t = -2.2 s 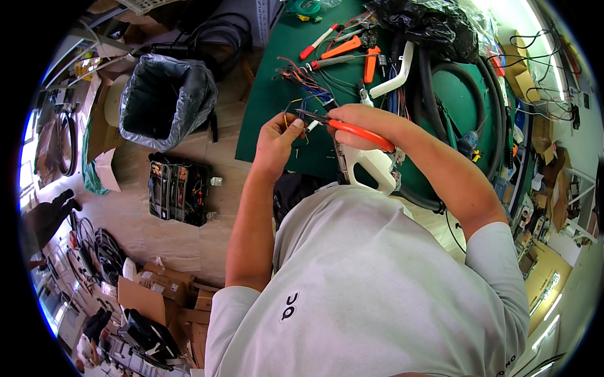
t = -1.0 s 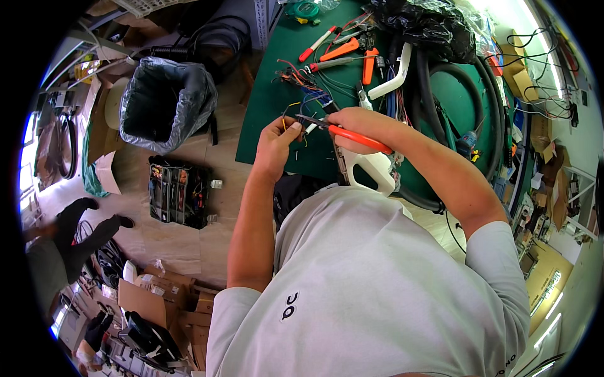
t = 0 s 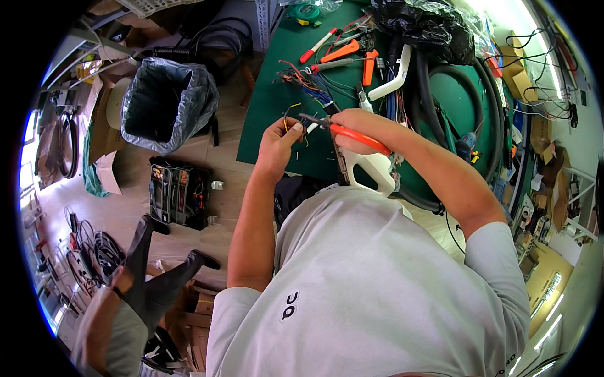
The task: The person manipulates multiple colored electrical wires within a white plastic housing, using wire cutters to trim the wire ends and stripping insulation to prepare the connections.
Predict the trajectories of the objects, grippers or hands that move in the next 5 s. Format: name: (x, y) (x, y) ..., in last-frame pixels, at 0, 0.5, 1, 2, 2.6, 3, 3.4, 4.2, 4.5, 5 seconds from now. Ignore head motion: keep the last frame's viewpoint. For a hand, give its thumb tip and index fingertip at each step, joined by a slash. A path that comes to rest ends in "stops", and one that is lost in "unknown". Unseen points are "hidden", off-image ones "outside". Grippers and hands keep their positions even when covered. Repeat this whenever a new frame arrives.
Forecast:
orange-handled scissors: (346, 133) (382, 147) (397, 156) (419, 129) (414, 142) stops
white plastic handle housing with wires: (364, 165) (364, 165) (364, 165) (364, 165) (361, 146) (378, 134) (437, 83) outside hidden hidden
thick black cable with colored wire ends: (401, 188) (401, 188) (401, 188) (401, 188) (402, 190) (410, 190) (418, 191) (421, 186) (409, 177) (385, 162)
left hand: (299, 124)/(302, 129) (283, 120)/(286, 113) (280, 116)/(280, 112) (247, 125)/(254, 126) (267, 125)/(275, 127) (332, 133)/(343, 130) (396, 169)/(411, 145) (414, 167)/(420, 134) (399, 156)/(399, 139) (404, 90)/(408, 111)
right hand: (341, 138)/(339, 139) (377, 151)/(368, 146) (393, 145)/(401, 139) (395, 135)/(401, 131) (349, 186)/(362, 182) (383, 170)/(393, 168) (411, 132)/(417, 127) outside/(385, 8) unknown

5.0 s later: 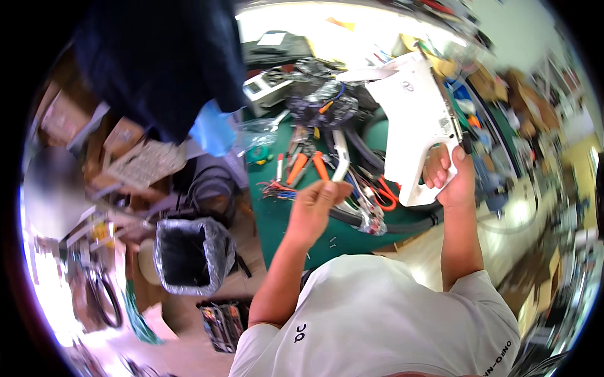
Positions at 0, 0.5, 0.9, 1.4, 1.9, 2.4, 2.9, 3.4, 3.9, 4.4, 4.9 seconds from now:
white plastic handle housing with wires: (418, 123) (426, 197) (350, 187) (326, 246) (352, 224) (372, 217) (382, 199) (369, 196) (389, 180) (415, 170) (412, 171)
left hand: (332, 182)/(347, 188) (384, 151)/(398, 143) (278, 205)/(272, 185) (294, 311)/(297, 276) (295, 301)/(281, 290) (293, 311)/(280, 291) (263, 285)/(260, 255) (249, 263)/(236, 245) (245, 227)/(253, 204) (303, 193)/(306, 183) (335, 215)/(333, 214)
right hand: (458, 147)/(448, 168) (447, 225)/(444, 231) (384, 186)/(381, 186) (366, 236)/(366, 228) (383, 214)/(385, 210) (394, 210)/(395, 206) (406, 198)/(404, 196) (395, 198)/(397, 197) (411, 188)/(410, 188) (436, 178)/(436, 182) (436, 174)/(437, 179)

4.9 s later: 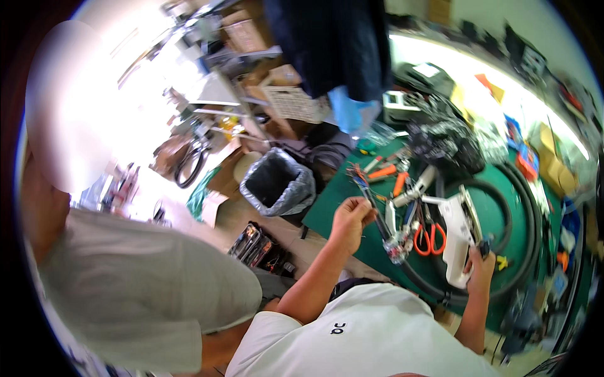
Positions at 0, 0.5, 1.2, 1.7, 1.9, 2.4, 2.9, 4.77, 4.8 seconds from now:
white plastic handle housing with wires: (459, 234) (430, 225) (427, 228) (408, 228) (416, 229) (426, 221) (425, 220) (452, 219) (452, 219)
left hand: (365, 201)/(366, 202) (339, 241)/(337, 237) (343, 252)/(343, 252) (341, 242)/(341, 243) (323, 230)/(323, 232) (310, 236)/(311, 235) (306, 234)/(306, 231) (325, 227)/(326, 223) (326, 227)/(327, 223)
right hand: (473, 248)/(472, 256) (445, 234)/(447, 241) (439, 235)/(441, 241) (422, 236)/(426, 241) (428, 234)/(432, 240) (441, 221)/(445, 231) (439, 220)/(444, 229) (476, 240)/(472, 252) (476, 240)/(473, 252)

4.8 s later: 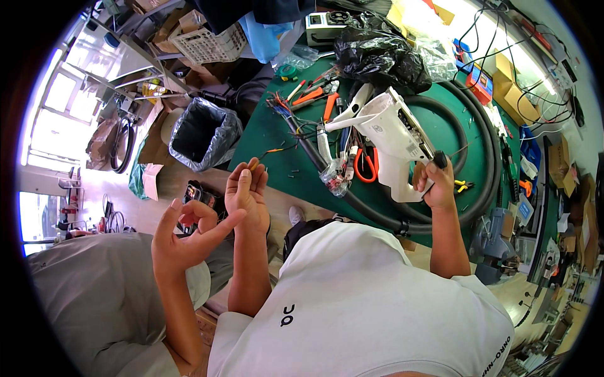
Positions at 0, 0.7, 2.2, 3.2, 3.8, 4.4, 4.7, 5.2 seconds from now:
white plastic handle housing with wires: (396, 139) (395, 145) (414, 156) (415, 162) (448, 152) (466, 175) (466, 197) (464, 220)
curved white plastic cover piece: (356, 106) (356, 106) (356, 106) (356, 106) (356, 106) (356, 106) (363, 99) (359, 80)
left hand: (243, 171)/(244, 165) (257, 178)/(259, 172) (326, 145)/(321, 111) (336, 170)/(344, 167) (315, 175)/(322, 171) (349, 145)/(345, 138) (345, 118)/(335, 106) (353, 92)/(343, 87)
right hand: (430, 163)/(427, 178) (431, 172)/(427, 182) (439, 181)/(437, 192) (432, 191)/(434, 195) (454, 171)/(453, 182) (465, 194)/(463, 201) (461, 221)/(459, 228) (456, 241)/(452, 249)

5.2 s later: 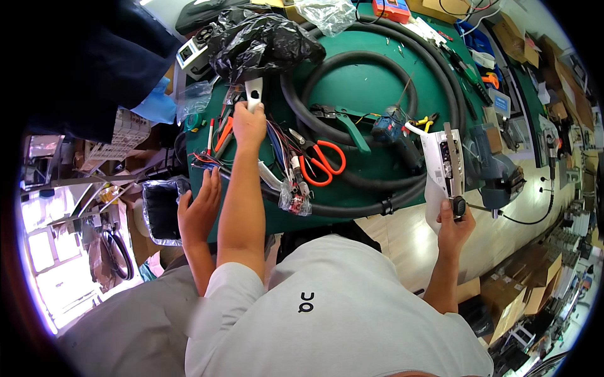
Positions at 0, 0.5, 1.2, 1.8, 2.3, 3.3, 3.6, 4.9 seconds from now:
white plastic handle housing with wires: (444, 172) (441, 180) (406, 145) (383, 154) (385, 162) (382, 167) (384, 163) (378, 162)
curved white plastic cover piece: (254, 93) (251, 74) (249, 91) stops
left hand: (260, 104)/(248, 104) (250, 73)/(235, 68) (300, 141)/(333, 132) (279, 145)/(274, 123) (263, 154)/(270, 143) (275, 170)/(274, 158) (294, 170)/(312, 167) (281, 180)/(288, 174)
right hand: (445, 201)/(445, 207) (438, 218)/(439, 224) (433, 200)/(430, 174) (410, 179)/(418, 181) (408, 183)/(418, 182) (405, 183)/(413, 182) stops

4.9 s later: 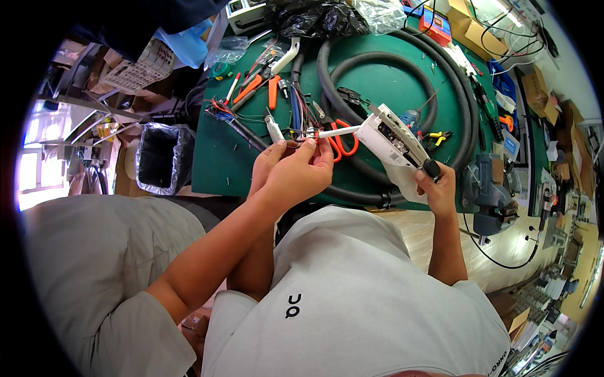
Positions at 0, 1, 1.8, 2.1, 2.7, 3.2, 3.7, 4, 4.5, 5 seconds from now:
white plastic handle housing with wires: (394, 148) (407, 140) (400, 131) (405, 129) (397, 136) (390, 137) stops
left hand: (296, 139)/(306, 134) (268, 106)/(286, 97) (247, 99)/(259, 91) (279, 105)/(288, 96) (327, 87)/(334, 80) (314, 84)/(324, 79) (311, 84)/(322, 80) (310, 83)/(323, 78) (308, 83)/(318, 76) (310, 88)/(315, 81)
right hand: (415, 173)/(418, 176) (427, 160)/(431, 167) (430, 139)/(426, 159) (438, 135)/(430, 157) (429, 137)/(426, 158) (419, 139)/(418, 160) stops

